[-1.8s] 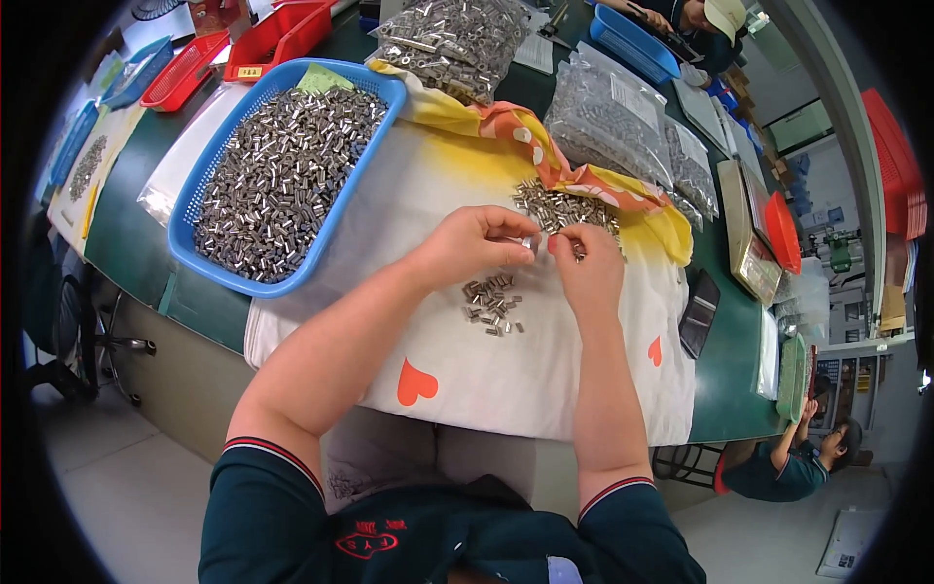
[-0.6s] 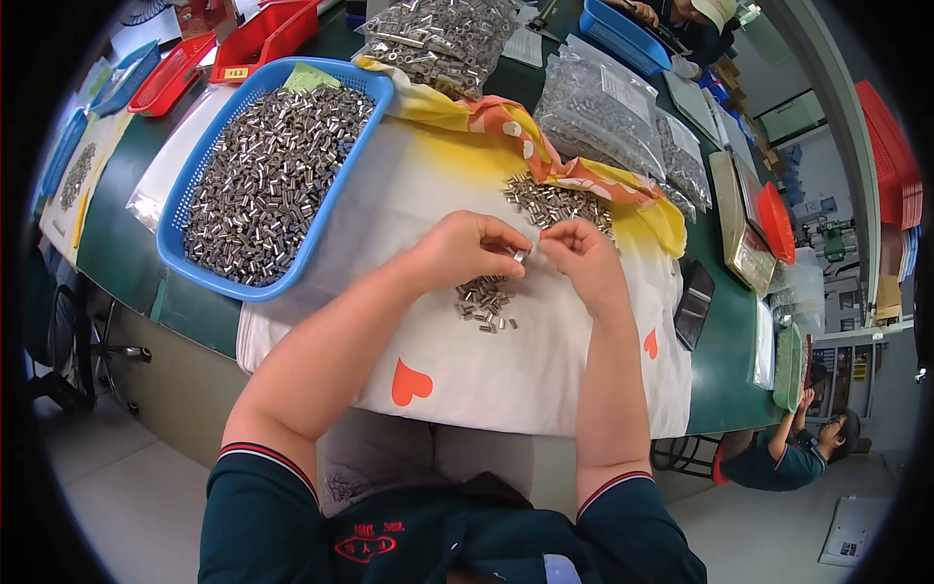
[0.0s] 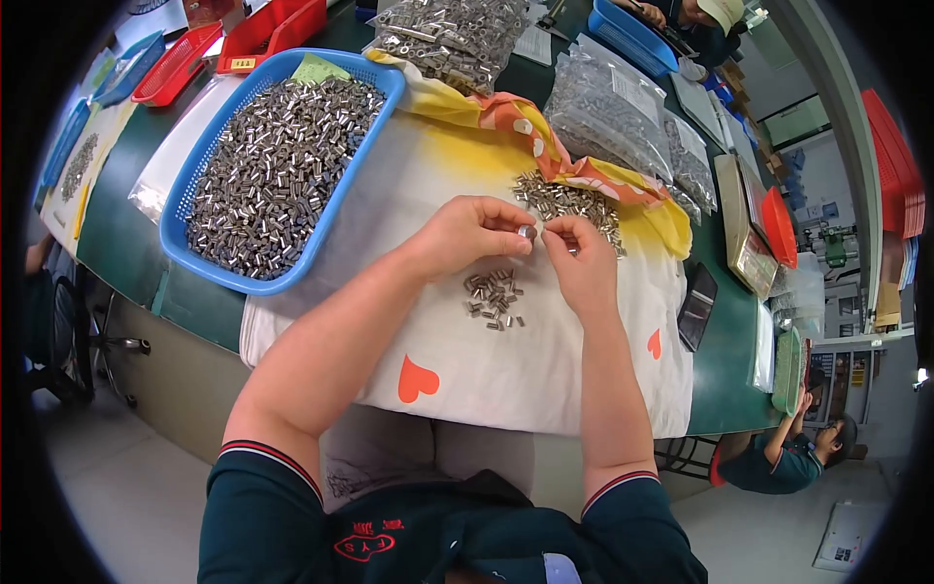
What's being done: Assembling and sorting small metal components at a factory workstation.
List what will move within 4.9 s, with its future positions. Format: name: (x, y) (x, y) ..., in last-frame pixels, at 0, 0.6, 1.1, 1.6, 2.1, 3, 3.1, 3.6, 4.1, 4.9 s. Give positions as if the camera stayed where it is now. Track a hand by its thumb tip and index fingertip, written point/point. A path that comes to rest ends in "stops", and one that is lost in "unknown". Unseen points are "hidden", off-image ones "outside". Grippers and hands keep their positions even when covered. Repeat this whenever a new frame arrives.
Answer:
small steel ring gauge: (525, 232) (526, 239) (525, 241) (527, 243) (523, 249) (526, 264) (527, 252) (527, 224) (524, 237) (526, 269)
small metal sleeve: (541, 229) (532, 245) (531, 245) (532, 247) hidden hidden hidden hidden hidden hidden
left hand: (523, 245)/(530, 224) (525, 250)/(528, 233) (522, 254)/(529, 233) (523, 256)/(531, 233) (522, 266)/(528, 244) (523, 281)/(528, 259) (526, 268)/(532, 247) (522, 237)/(530, 215) (522, 249)/(523, 228) (521, 287)/(527, 262)
right hand: (546, 236)/(546, 234) (540, 256)/(543, 247) (541, 253)/(543, 245) (540, 256)/(542, 249) (574, 242)/(577, 231) (552, 239)/(554, 234) (551, 242)/(554, 237) (549, 242)/(548, 234) (536, 250)/(536, 242) (563, 237)/(562, 231)

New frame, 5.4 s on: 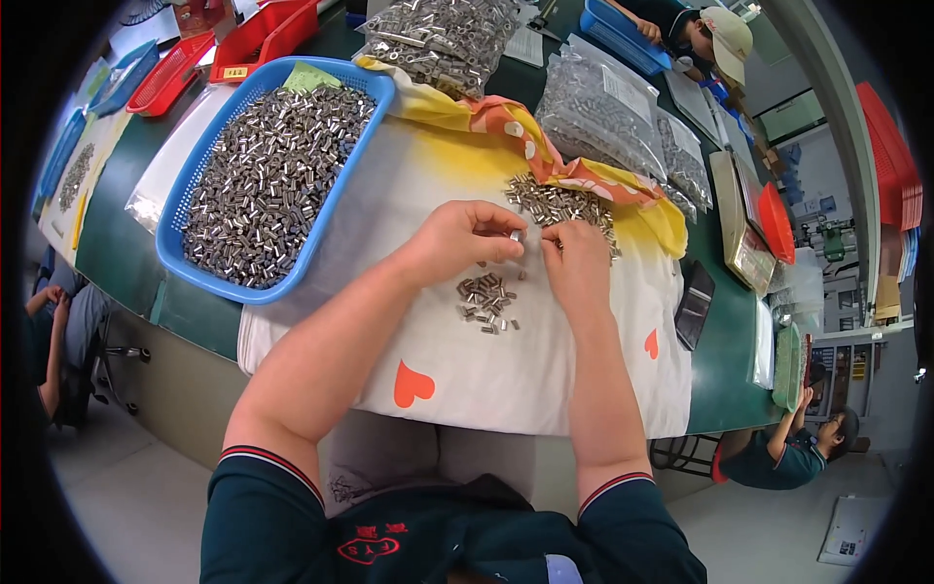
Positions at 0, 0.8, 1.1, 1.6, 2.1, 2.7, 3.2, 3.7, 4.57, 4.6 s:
small steel ring gauge: (517, 237) (518, 244) (515, 243) (515, 246) (517, 257) (519, 241) stops
small metal sleeve: hidden hidden hidden hidden hidden hidden hidden (566, 240) (523, 249) (524, 249)
left hand: (517, 251)/(521, 232) (514, 255)/(521, 235) (514, 254)/(518, 235) (515, 262)/(517, 241) (515, 272)/(519, 249) (515, 251)/(520, 233) stops
right hand: (549, 242)/(551, 235) (531, 258)/(533, 250) (529, 256)/(532, 249) (546, 247)/(547, 239) (554, 242)/(556, 239) (530, 255)/(532, 250) (527, 257)/(527, 250) (576, 242)/(579, 236) (532, 255)/(532, 250) (531, 256)/(532, 251)

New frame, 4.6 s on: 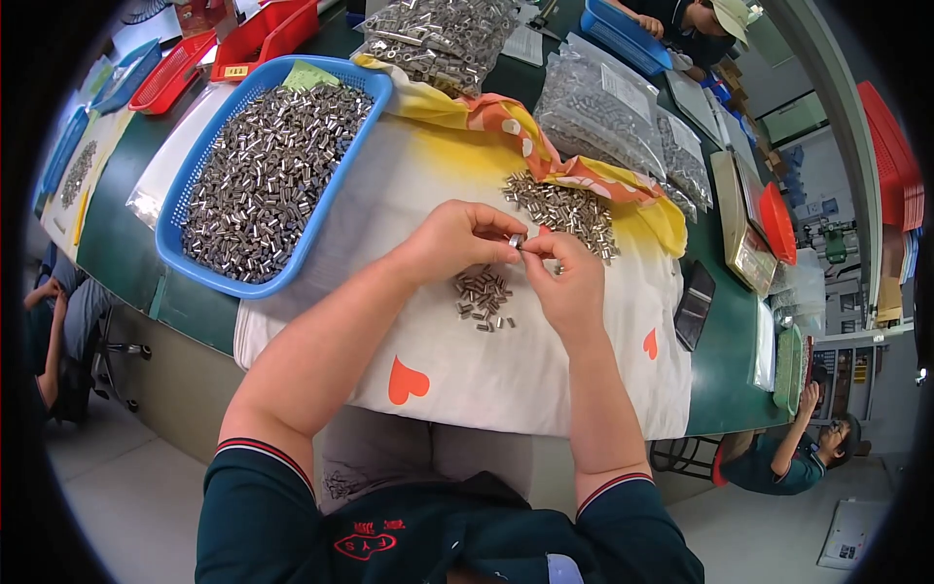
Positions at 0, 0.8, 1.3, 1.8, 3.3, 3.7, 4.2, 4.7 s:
small metal sleeve: hidden hidden (535, 234) (520, 245) (520, 235) (516, 244) hidden hidden
left hand: (513, 254)/(519, 233) (513, 264)/(518, 241) (513, 260)/(518, 238) (510, 252)/(517, 231) (508, 242)/(514, 220) (509, 250)/(513, 230) (514, 262)/(515, 240) (511, 236)/(517, 211)
right hand: (528, 254)/(529, 249) (557, 230)/(560, 217) (544, 238)/(546, 236) (527, 255)/(530, 247) (529, 243)/(528, 236) (526, 248)/(526, 242) (550, 229)/(552, 225) (535, 236)/(537, 233)

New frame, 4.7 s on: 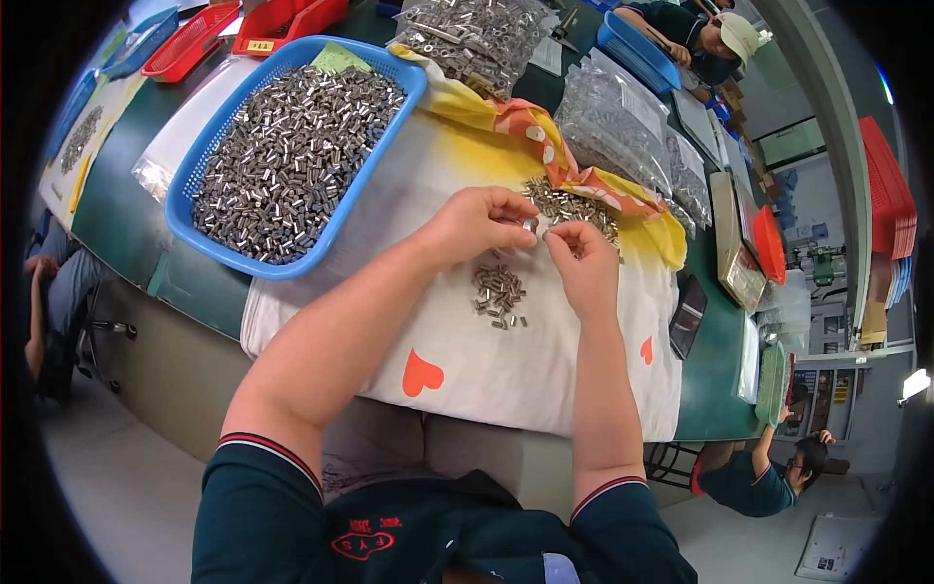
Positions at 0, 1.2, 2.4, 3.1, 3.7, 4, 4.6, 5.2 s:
small steel ring gauge: (528, 225) (532, 246) (529, 243) (519, 202) (531, 230) (526, 230) (526, 244) (524, 263)
left hand: (527, 236)/(532, 213) (527, 259)/(534, 239) (526, 256)/(530, 237) (514, 187)/(520, 181) (527, 242)/(538, 218) (521, 244)/(532, 221) (519, 259)/(527, 236) (521, 283)/(527, 258)
right hand: (548, 239)/(550, 236) (535, 210)/(544, 215) (538, 257)/(542, 248) (532, 212)/(531, 205) (544, 242)/(544, 234) (537, 245)/(542, 240) (547, 247)/(549, 242) (520, 178)/(516, 173)

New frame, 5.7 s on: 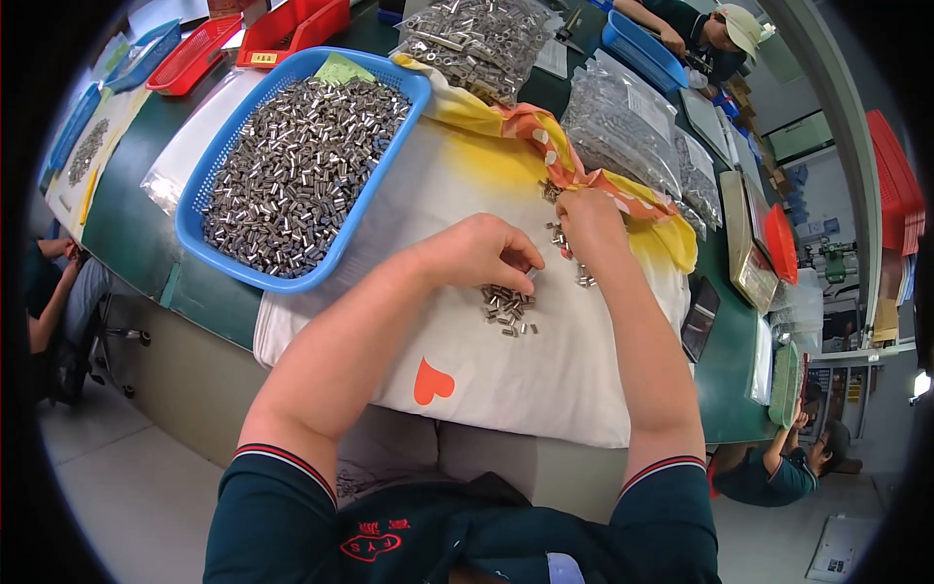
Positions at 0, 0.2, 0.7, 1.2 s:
small steel ring gauge: (531, 273) (531, 262) (534, 245) (531, 262)
small metal sleeve: hidden (578, 211) (538, 250) hidden
left hand: (529, 291)/(533, 266) (529, 280)/(534, 256) (531, 256)/(537, 237) (529, 279)/(535, 255)
right hand: (566, 218)/(568, 214) (583, 221)/(581, 211) (544, 257)/(546, 251) (559, 259)/(558, 251)

